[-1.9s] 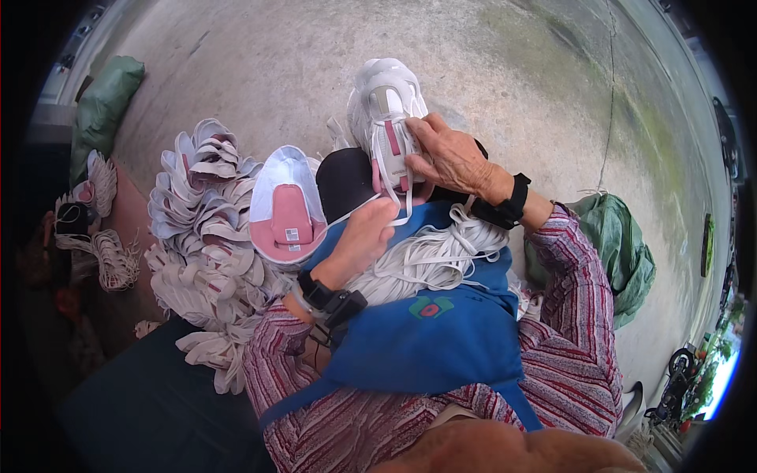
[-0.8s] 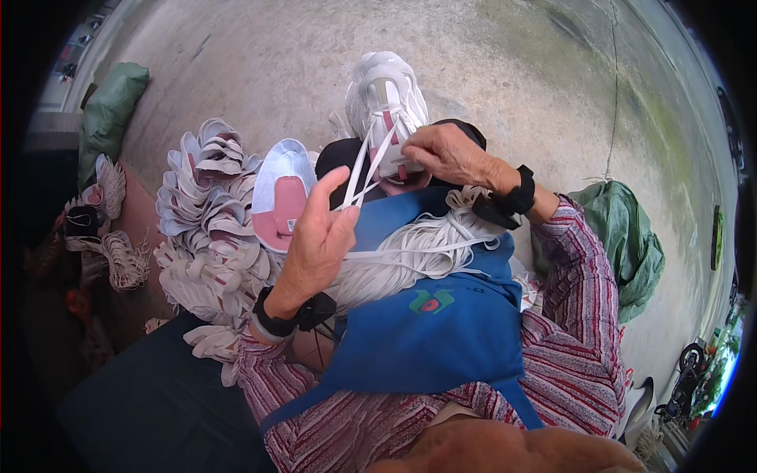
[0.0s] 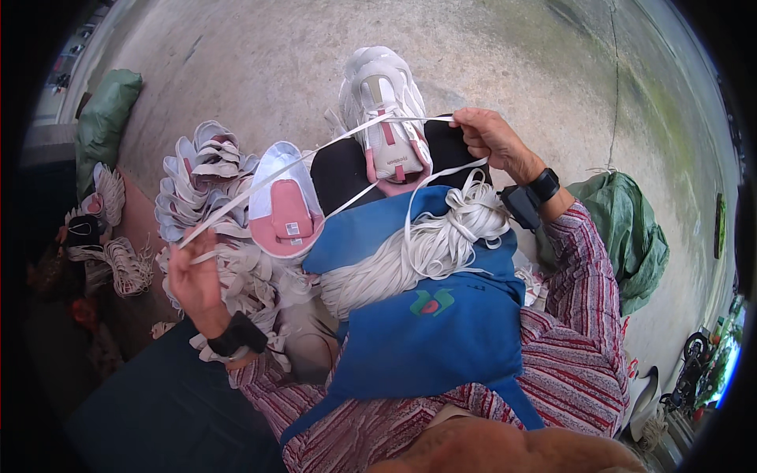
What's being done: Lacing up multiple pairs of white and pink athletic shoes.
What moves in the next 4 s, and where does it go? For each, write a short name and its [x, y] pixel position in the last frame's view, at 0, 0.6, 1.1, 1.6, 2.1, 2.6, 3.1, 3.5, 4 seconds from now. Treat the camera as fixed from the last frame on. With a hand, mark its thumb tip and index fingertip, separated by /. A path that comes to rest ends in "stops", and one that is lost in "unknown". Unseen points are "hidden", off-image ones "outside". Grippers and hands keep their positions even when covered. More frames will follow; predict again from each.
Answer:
white flat shoelace: [373, 122] [375, 121] [372, 123] [375, 120] [393, 118] [395, 119] [397, 117] [395, 116] [389, 116]
left hand: [178, 250]/[189, 260] [123, 313]/[124, 310] [114, 302]/[110, 286] [283, 153]/[292, 140] [374, 123]/[369, 116] [372, 121]/[369, 113] [368, 120]/[372, 114] [351, 135]/[358, 125] [341, 131]/[347, 131]
right hand: [461, 113]/[459, 123] [492, 95]/[492, 101] [453, 214]/[438, 212] [460, 129]/[459, 125] [457, 177]/[444, 164] [471, 154]/[468, 150] [458, 183]/[456, 177] [457, 164]/[454, 158] [434, 95]/[428, 90]

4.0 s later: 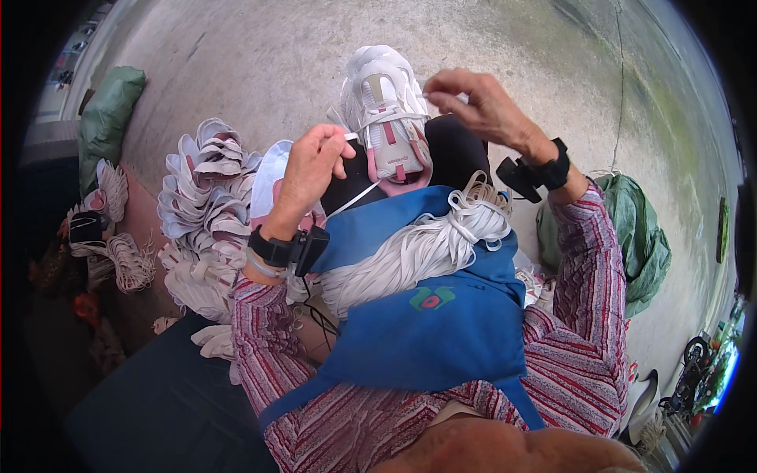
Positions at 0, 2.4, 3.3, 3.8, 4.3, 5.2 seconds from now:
white flat shoelace: [388, 117] [478, 453] hidden [422, 197] [402, 149] [382, 121]

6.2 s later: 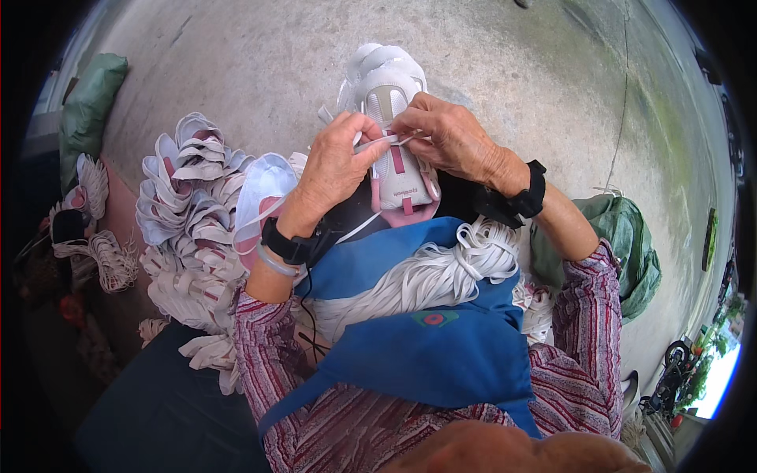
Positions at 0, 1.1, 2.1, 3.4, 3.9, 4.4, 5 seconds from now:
white and pink shoe upper: [396, 151] [396, 151] [396, 151] [396, 151] [395, 151] [393, 149] [395, 132]
left hand: [384, 140]/[375, 133] [347, 157]/[360, 144] [354, 162]/[352, 158] [369, 138]/[363, 133] [377, 160]/[365, 131] [370, 154]/[369, 137] [414, 168]/[415, 158]
right hand: [414, 141]/[401, 126] [443, 136]/[450, 133] [467, 160]/[455, 152] [432, 136]/[431, 124] [426, 134]/[424, 124] [417, 151]/[427, 131] [432, 157]/[435, 140]

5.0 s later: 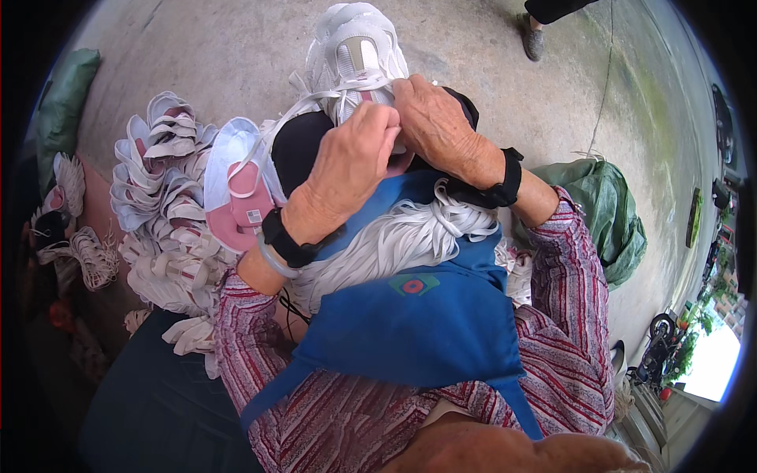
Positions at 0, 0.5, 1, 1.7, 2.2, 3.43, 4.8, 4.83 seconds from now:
white and pink shoe upper: [364, 90] [371, 100] [365, 99] [360, 98] [360, 98] [363, 106] stops
white flat shoelace: [355, 86] [374, 90] [362, 86] [432, 145] [411, 197] [407, 207] [389, 131] [389, 135]
left hand: [385, 125]/[386, 114] [381, 99]/[376, 87] [378, 142]/[364, 148] [402, 85]/[436, 96] [453, 279]/[456, 275] [447, 290]/[442, 289] [334, 111]/[334, 103] [334, 110]/[333, 102]
right hand: [404, 115]/[407, 98] [403, 105]/[396, 90] [397, 116]/[381, 89] [692, 389]/[680, 388] [463, 128]/[454, 121] [377, 161]/[371, 177] [436, 176]/[432, 187] [428, 182]/[424, 192]

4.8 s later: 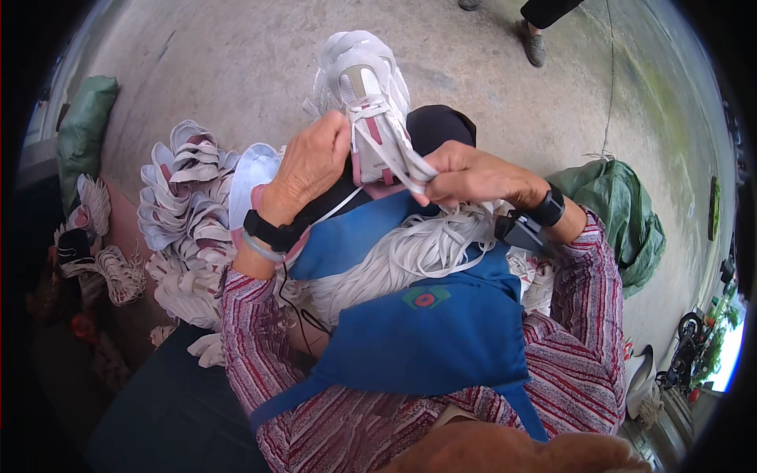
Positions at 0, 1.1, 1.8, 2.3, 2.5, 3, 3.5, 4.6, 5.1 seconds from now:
white flat shoelace: [396, 151] [361, 138] [390, 193] [363, 122] [361, 119] [365, 122] [368, 119] [363, 120] [362, 124]
left hand: [345, 131]/[344, 123] [349, 143]/[358, 164] [405, 241]/[406, 260] [124, 316]/[124, 311] [123, 338]/[119, 331] [225, 188]/[237, 181] [350, 195]/[344, 204] [334, 191]/[342, 181] [336, 176]/[341, 178]
right hand: [435, 192]/[432, 202] [400, 140]/[396, 111] [399, 142]/[389, 165] [471, 94]/[473, 103] [476, 89]/[473, 94] [460, 175]/[443, 167] [478, 130]/[477, 123] [451, 160]/[438, 145] [445, 164]/[437, 157]

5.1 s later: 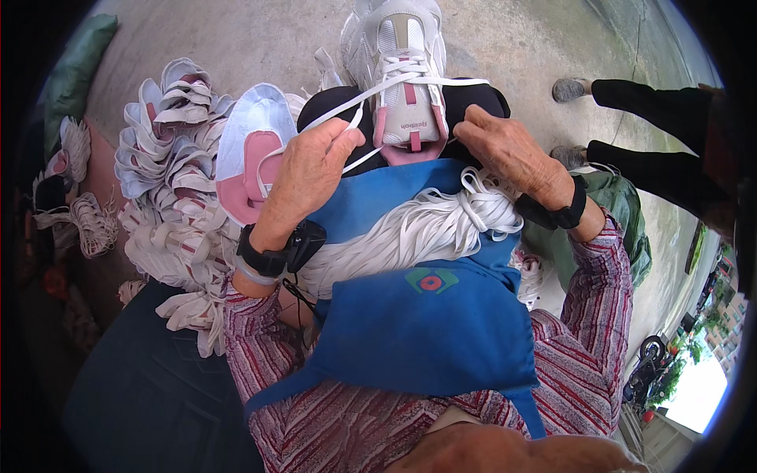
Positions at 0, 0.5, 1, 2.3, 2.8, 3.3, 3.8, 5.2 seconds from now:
white and pink shoe upper: [408, 90] [408, 90] [408, 90] [404, 87] [401, 83] [400, 73] [489, 61] [439, 90]
white flat shoelace: [395, 80] [400, 79] [404, 80] [402, 74] [394, 65] [387, 59] [392, 99] [469, 216]
left hand: [356, 131]/[359, 135] [360, 108]/[357, 99] [365, 83]/[359, 79] [376, 100]/[374, 79] [370, 95]/[375, 73] [376, 81]/[379, 73] [354, 99]/[344, 90] [493, 324]/[503, 320]
right hand: [472, 142]/[466, 133] [452, 77]/[453, 72] [453, 80]/[453, 80] [430, 98]/[451, 84] [432, 103]/[438, 78] [399, 90]/[409, 81] [418, 91]/[409, 87] [424, 168]/[421, 183]

